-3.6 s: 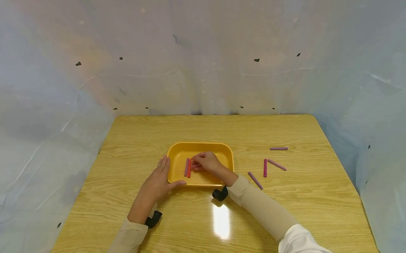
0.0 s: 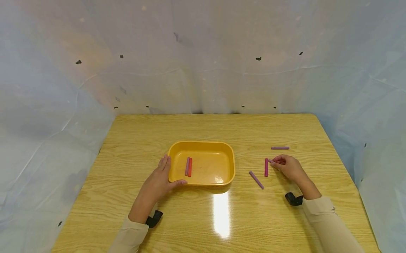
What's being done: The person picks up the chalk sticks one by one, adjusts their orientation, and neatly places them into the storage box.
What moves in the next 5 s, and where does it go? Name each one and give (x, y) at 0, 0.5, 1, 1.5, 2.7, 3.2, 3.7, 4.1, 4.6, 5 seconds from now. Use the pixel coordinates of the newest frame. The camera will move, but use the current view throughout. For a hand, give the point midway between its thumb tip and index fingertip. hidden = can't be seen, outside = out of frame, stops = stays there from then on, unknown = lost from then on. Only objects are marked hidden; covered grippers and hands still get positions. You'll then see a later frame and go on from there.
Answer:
pinkish-purple chalk stick: (276, 164) (276, 164) (277, 164) (278, 161) (268, 159) (260, 159) (251, 159) (242, 158) (232, 159) (225, 161)
right hand: (271, 163) (271, 163) (272, 163) (273, 160) (263, 155) (257, 156) (248, 156) (239, 155) (228, 154) (221, 157)

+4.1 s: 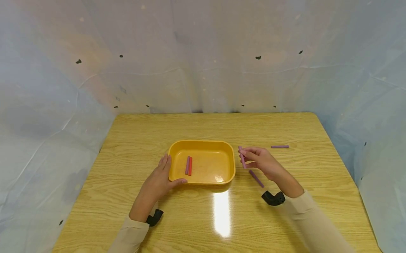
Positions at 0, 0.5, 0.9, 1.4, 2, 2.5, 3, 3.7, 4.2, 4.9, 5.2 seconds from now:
pinkish-purple chalk stick: (242, 157) (232, 158) (225, 160) (218, 162) (212, 162) (209, 163) (207, 163) (197, 164) stops
right hand: (239, 154) (228, 153) (221, 156) (213, 158) (208, 159) (204, 159) (202, 159) (193, 161) stops

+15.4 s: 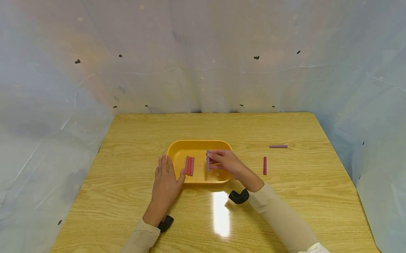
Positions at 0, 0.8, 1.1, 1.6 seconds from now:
purple chalk stick: (208, 161) (199, 162) (197, 164) (196, 166)
right hand: (205, 156) (196, 157) (193, 159) (192, 161)

